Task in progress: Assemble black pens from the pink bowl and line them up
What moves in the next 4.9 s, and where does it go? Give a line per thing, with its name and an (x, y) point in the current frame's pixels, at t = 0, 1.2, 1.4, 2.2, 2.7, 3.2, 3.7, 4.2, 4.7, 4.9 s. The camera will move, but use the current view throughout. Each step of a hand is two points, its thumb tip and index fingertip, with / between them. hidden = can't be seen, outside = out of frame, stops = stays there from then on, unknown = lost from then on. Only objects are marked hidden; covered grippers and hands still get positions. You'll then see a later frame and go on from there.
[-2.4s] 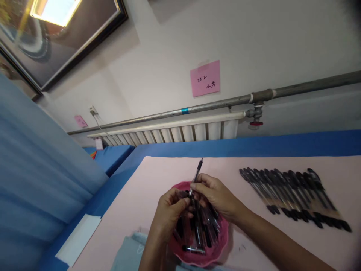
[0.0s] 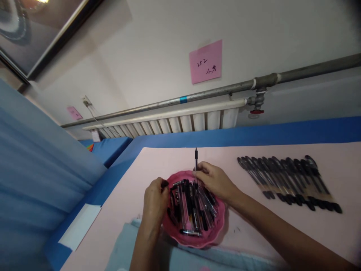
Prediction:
black pen with clear barrel: (196, 167) (184, 177) (183, 177) (181, 180) (178, 181) stops
left hand: (167, 187)/(170, 187) (166, 174)/(166, 171) (162, 173)/(160, 170) (164, 175)/(163, 171) (162, 175)/(160, 170) (163, 173)/(160, 173) stops
right hand: (193, 171)/(197, 174) (189, 181)/(179, 177) (189, 181)/(179, 177) (190, 183)/(183, 182) (187, 184)/(186, 189) (184, 185)/(182, 189) stops

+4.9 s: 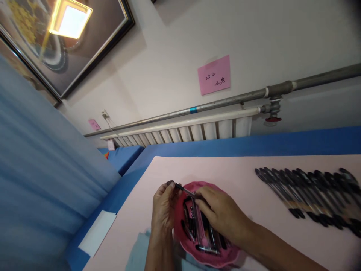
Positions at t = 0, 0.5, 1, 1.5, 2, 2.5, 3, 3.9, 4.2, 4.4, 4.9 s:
black pen with clear barrel: (191, 194) (193, 198) (202, 185) (200, 184) (191, 194) (194, 195) (248, 185) (266, 198) stops
black and clear pen cap: hidden hidden hidden (190, 190) (167, 180) (181, 184) (239, 174) (256, 181) stops
left hand: (176, 183)/(172, 184) (180, 184)/(176, 186) (188, 193)/(191, 190) (189, 192)/(190, 191) (171, 181)/(169, 182) (185, 186)/(183, 187) (185, 185)/(186, 185) (189, 197)/(192, 202) (193, 203)/(196, 206) (197, 211)/(201, 212) (200, 211)/(198, 210)
right hand: (197, 198)/(194, 202) (198, 200)/(195, 201) (207, 186)/(204, 188) (205, 187)/(201, 187) (200, 197)/(195, 201) (200, 199)/(196, 203) (249, 191)/(239, 188) (216, 210)/(212, 213) (214, 197)/(210, 197) stops

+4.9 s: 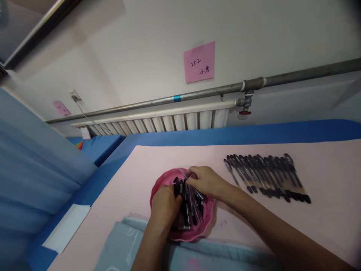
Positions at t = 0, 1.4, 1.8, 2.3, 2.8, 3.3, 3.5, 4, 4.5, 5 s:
black pen with clear barrel: (189, 179) (203, 151) (171, 181) (168, 182) (170, 181) (184, 173) (183, 174) stops
thin black ink refill: hidden (185, 180) (145, 169) (145, 169) (158, 169) hidden hidden hidden hidden hidden
left hand: (177, 194)/(176, 194) (185, 187)/(184, 188) (149, 169)/(145, 170) (150, 169)/(146, 170) (160, 171)/(158, 170) (164, 183)/(167, 182) (167, 188)/(171, 190) (172, 185)/(175, 184) (174, 187)/(174, 185) (176, 188)/(175, 186)
right hand: (190, 181)/(186, 179) (201, 149)/(202, 149) (180, 189)/(174, 190) (180, 191)/(173, 193) (179, 188)/(174, 189) (183, 174)/(180, 173) stops

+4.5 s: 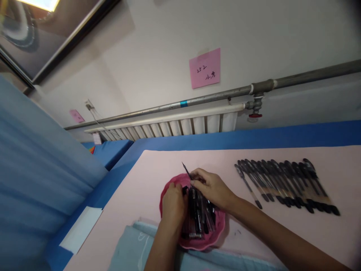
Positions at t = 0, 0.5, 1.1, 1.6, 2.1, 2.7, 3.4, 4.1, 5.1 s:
black pen with clear barrel: (192, 181) (192, 181) (186, 189) (182, 188) (186, 188) (191, 180) (191, 179) (180, 190) (181, 186)
left hand: (183, 193)/(183, 190) (185, 194)/(184, 192) (168, 175)/(165, 174) (171, 176)/(170, 177) (181, 180)/(180, 181) (172, 186)/(174, 186) (177, 192)/(179, 193) (166, 177)/(165, 176) (167, 176)/(164, 177)
right hand: (192, 181)/(188, 179) (192, 182)/(187, 179) (188, 191)/(183, 192) (189, 191)/(184, 194) (188, 190)/(188, 188) (192, 182)/(188, 175) (192, 181)/(188, 175) (188, 196)/(181, 194) (186, 189)/(184, 193)

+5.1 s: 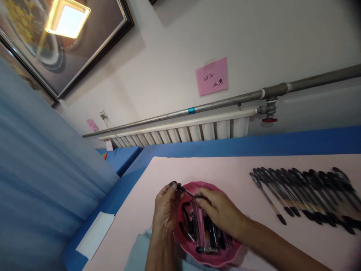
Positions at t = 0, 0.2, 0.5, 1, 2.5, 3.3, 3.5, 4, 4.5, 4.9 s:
black pen with clear barrel: (192, 196) (193, 195) (193, 196) (192, 195) (205, 185) stops
left hand: (178, 184)/(175, 185) (178, 184)/(175, 185) (177, 184)/(174, 185) (178, 184)/(175, 185) (211, 249)/(210, 244) (207, 228)/(215, 228) (204, 225)/(209, 227) unknown
right hand: (198, 199)/(196, 202) (198, 200)/(197, 201) (199, 201)/(196, 200) (196, 200)/(194, 200) (204, 185)/(201, 184) stops

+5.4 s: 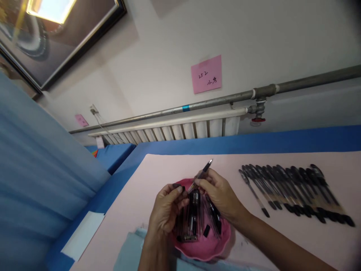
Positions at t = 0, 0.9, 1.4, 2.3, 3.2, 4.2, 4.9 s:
black pen with clear barrel: (198, 178) (200, 175) (200, 178) (198, 174) (203, 172) (187, 191) (180, 197)
left hand: (184, 188)/(179, 188) (183, 187)/(180, 187) (184, 188)/(180, 188) (186, 188)/(181, 189) (186, 194)/(185, 198) (168, 180)/(167, 182) (170, 182)/(168, 182)
right hand: (196, 178)/(197, 179) (198, 177)/(197, 175) (195, 178)/(197, 178) (193, 179)/(194, 180) (197, 174)/(202, 181) (188, 198)/(192, 202) (188, 207)/(189, 212)

